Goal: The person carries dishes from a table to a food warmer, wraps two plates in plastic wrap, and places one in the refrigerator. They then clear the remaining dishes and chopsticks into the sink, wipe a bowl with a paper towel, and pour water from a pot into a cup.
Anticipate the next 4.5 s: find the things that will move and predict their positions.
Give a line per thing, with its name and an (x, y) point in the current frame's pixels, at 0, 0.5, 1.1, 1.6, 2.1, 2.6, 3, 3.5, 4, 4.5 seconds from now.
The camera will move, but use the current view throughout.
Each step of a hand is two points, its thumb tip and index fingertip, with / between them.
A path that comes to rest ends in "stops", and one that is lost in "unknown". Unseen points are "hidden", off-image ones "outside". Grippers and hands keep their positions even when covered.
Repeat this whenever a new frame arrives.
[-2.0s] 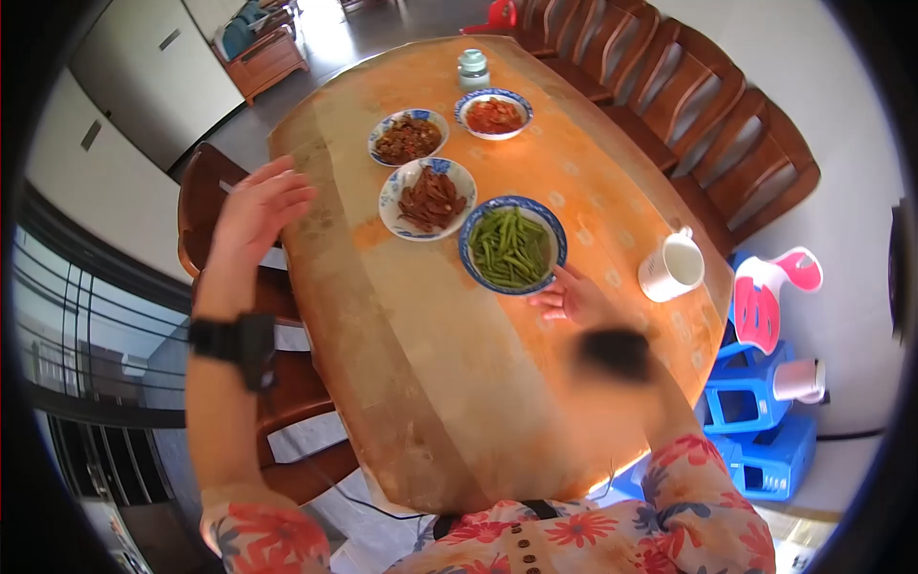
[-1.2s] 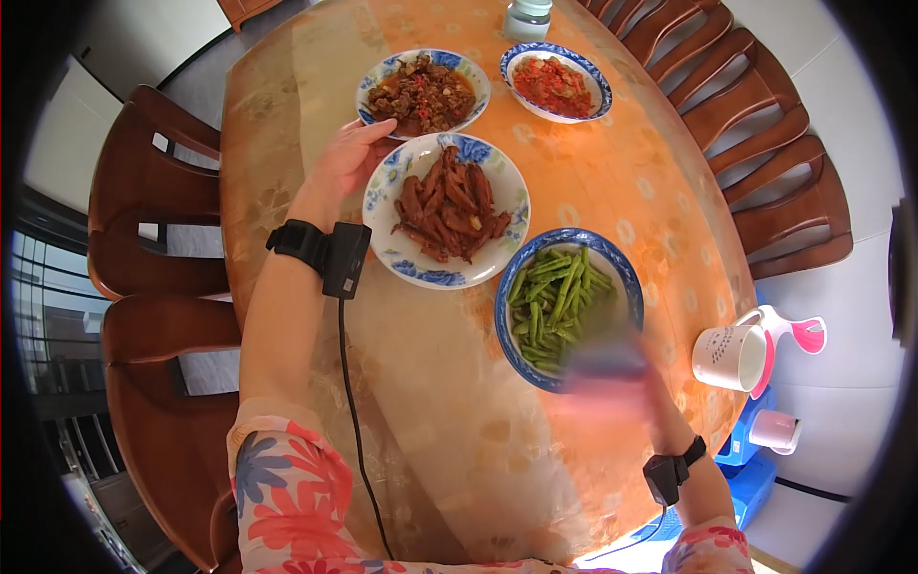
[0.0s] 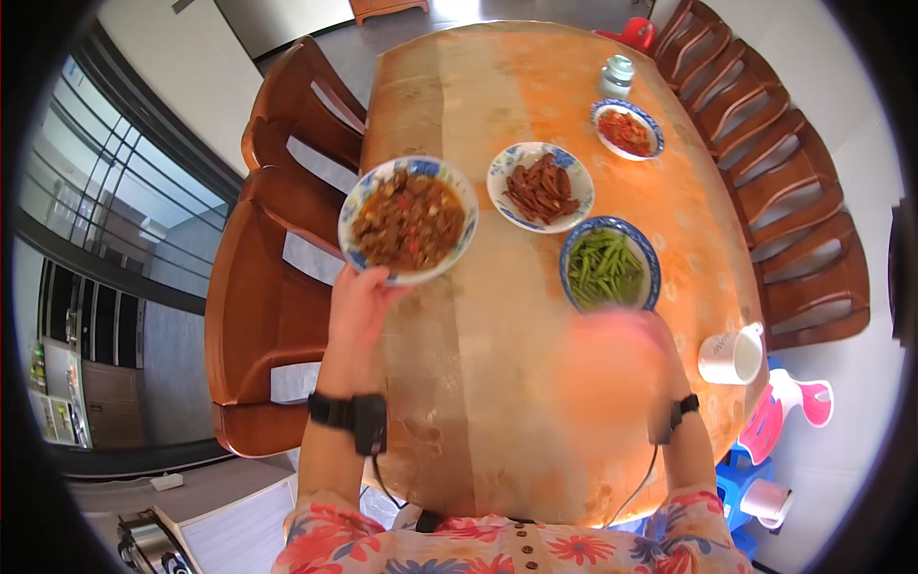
blue-rimmed bowl of green beans: (610, 268) (556, 302) (175, 369) (108, 343) (89, 353) (73, 307) (73, 269) (75, 217) (78, 202) (77, 203)
floral plate of stewed meat with chili: (407, 221) (221, 420) (125, 438) (109, 408) (101, 403) (83, 352) (73, 314) (68, 252) (72, 226) (76, 216)
left hand: (386, 270)/(387, 243) (214, 460)/(214, 424) (135, 465)/(136, 446) (116, 432)/(116, 422) (109, 420)/(107, 414) (86, 366)/(87, 362) (75, 327)/(76, 323) (71, 263)/(72, 260) (76, 234)/(76, 233) (80, 223)/(80, 223)
right hand: (631, 315)/(620, 301) (588, 367)/(573, 343) (186, 418)/(192, 401) (108, 343)/(112, 338) (91, 354)/(93, 351) (75, 305)/(76, 304) (75, 268)/(76, 268) (76, 214)/(78, 215) (80, 197)/(81, 201) (80, 196)/(80, 200)

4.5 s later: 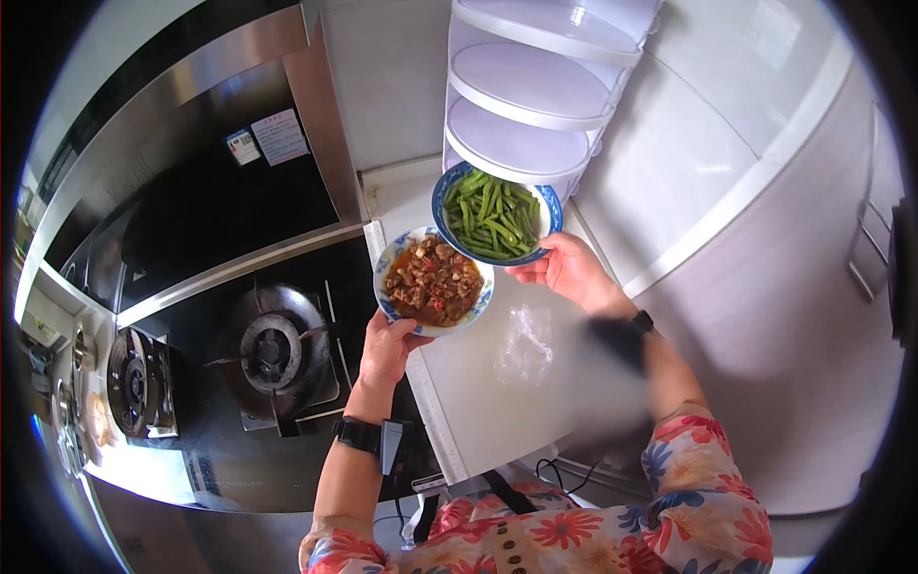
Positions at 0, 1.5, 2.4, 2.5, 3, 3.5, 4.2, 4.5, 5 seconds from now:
clear plastic wrap cover: (525, 344) (520, 340) outside hidden hidden hidden hidden hidden hidden
left hand: (413, 321)/(412, 296) (473, 260)/(468, 252) outside unknown
right hand: (544, 240)/(519, 240) (533, 321)/(528, 302) outside outside unknown

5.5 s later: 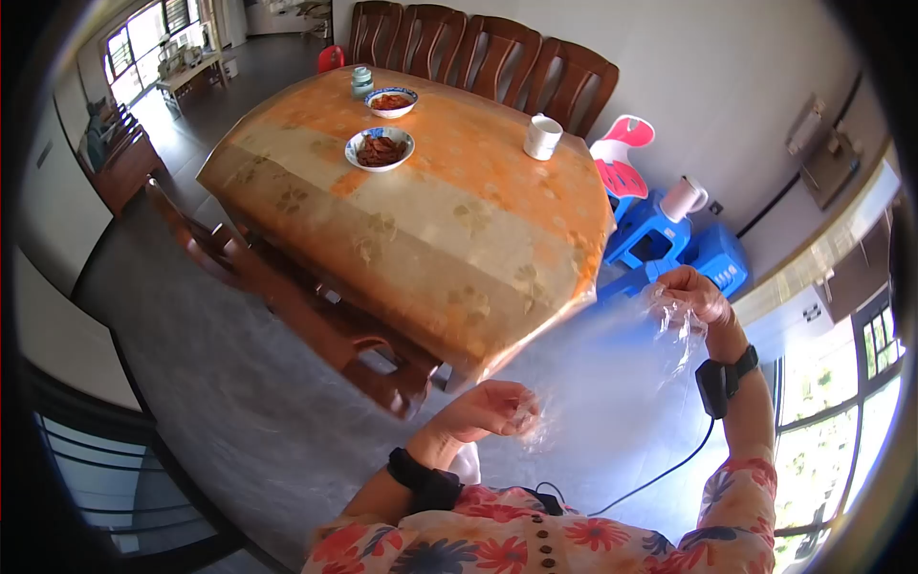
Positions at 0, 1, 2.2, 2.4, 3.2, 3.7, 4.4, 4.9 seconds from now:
floral plate of brown meat strips: (379, 149) (383, 142) (463, 214) stops
blue-rimmed bowl of red peppers: (390, 102) (390, 102) (390, 102) (390, 102) (390, 102) (390, 102) (396, 109) (492, 133)
clear plastic wrap cover: (610, 370) (430, 183) (472, 205) (459, 203) (463, 215) stops
left hand: (509, 434)/(529, 407) (431, 205)/(428, 201) (430, 222)/(429, 219) (419, 210)/(419, 210) (421, 233)/(416, 228) stops
right hand: (664, 295)/(653, 305) (400, 154)/(402, 162) (490, 170)/(487, 177) (463, 168)/(459, 175) (467, 174)/(473, 179) (428, 101)/(429, 108) (415, 113)/(409, 119) (526, 144)/(517, 147)

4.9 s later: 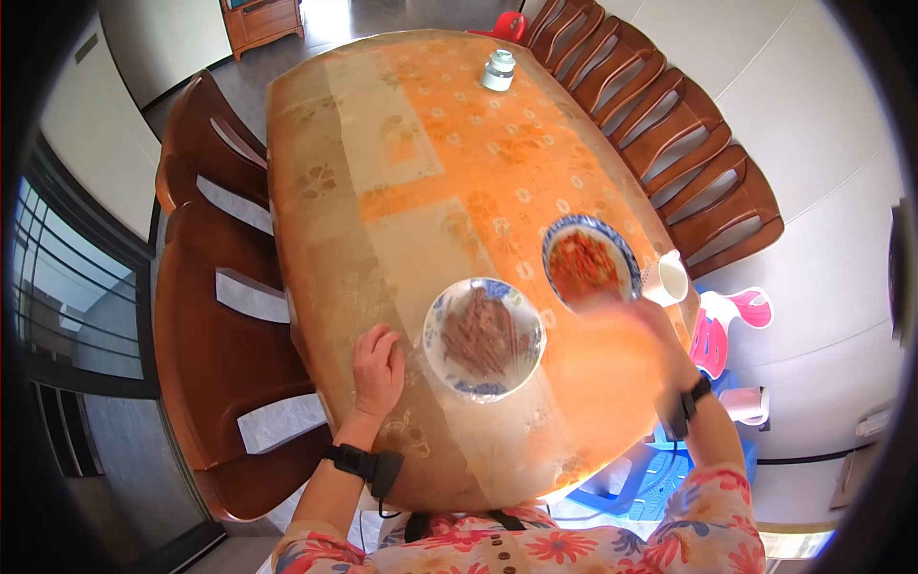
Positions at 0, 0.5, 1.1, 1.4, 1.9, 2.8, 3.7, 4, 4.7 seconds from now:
floral plate of brown meat strips: (483, 339) (485, 341) (416, 487) (323, 547) (182, 531) (85, 477) hidden hidden hidden
blue-rimmed bowl of red peppers: (591, 264) (618, 416) (537, 442) (365, 522) (122, 481) hidden hidden hidden hidden
clear plastic wrap cover: (483, 339) (485, 341) (416, 487) (323, 547) (182, 531) (85, 477) hidden hidden hidden
left hand: (397, 350)/(397, 338) (452, 378)/(459, 351) (390, 540)/(387, 500) outside/(308, 563) (193, 565)/(183, 549) unknown
right hand: (623, 305)/(611, 296) (643, 452)/(633, 437) (602, 452)/(587, 435) (456, 539)/(427, 513) (130, 489)/(127, 475) unknown

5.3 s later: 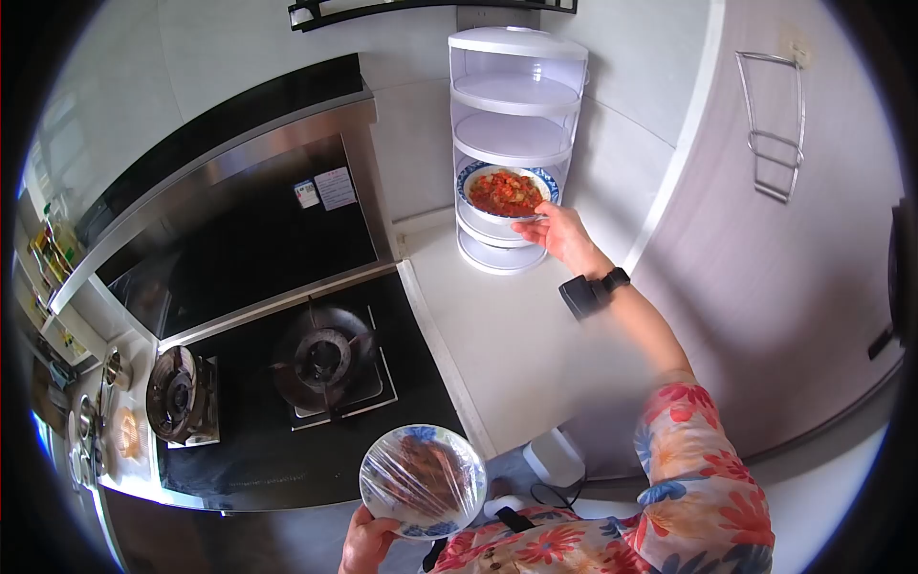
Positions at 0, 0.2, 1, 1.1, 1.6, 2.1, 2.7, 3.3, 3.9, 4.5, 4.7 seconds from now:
floral plate of brown meat strips: (422, 481) (433, 463) (457, 460) (463, 472) (539, 567) outside outside hidden hidden hidden hidden
blue-rimmed bowl of red peppers: (506, 192) (506, 175) (516, 165) (516, 165) (516, 165) (516, 165) hidden hidden hidden hidden hidden
clear plastic wrap cover: (422, 481) (433, 462) (458, 459) (463, 472) (541, 568) outside hidden hidden hidden hidden hidden
left hand: (395, 523)/(399, 501) (410, 507)/(412, 489) (420, 500)/(427, 470) (414, 505)/(427, 472) outside/(501, 562) outside outside unknown
right hand: (539, 204)/(525, 208) (531, 181)/(520, 183) (573, 331)/(563, 319) (610, 415)/(600, 401) unknown

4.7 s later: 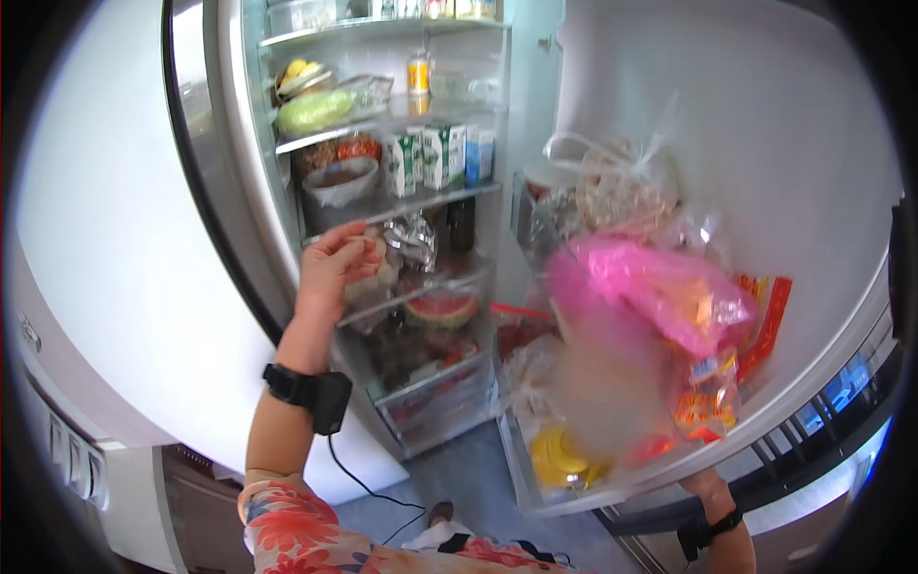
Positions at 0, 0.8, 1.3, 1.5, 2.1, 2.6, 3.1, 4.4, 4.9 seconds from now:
white refrigerator door: hidden (597, 317) (421, 352) (421, 352) (421, 352) (421, 352) (421, 352) (421, 352) hidden
left hand: (359, 240)/(359, 225) (152, 448)/(155, 443) unknown

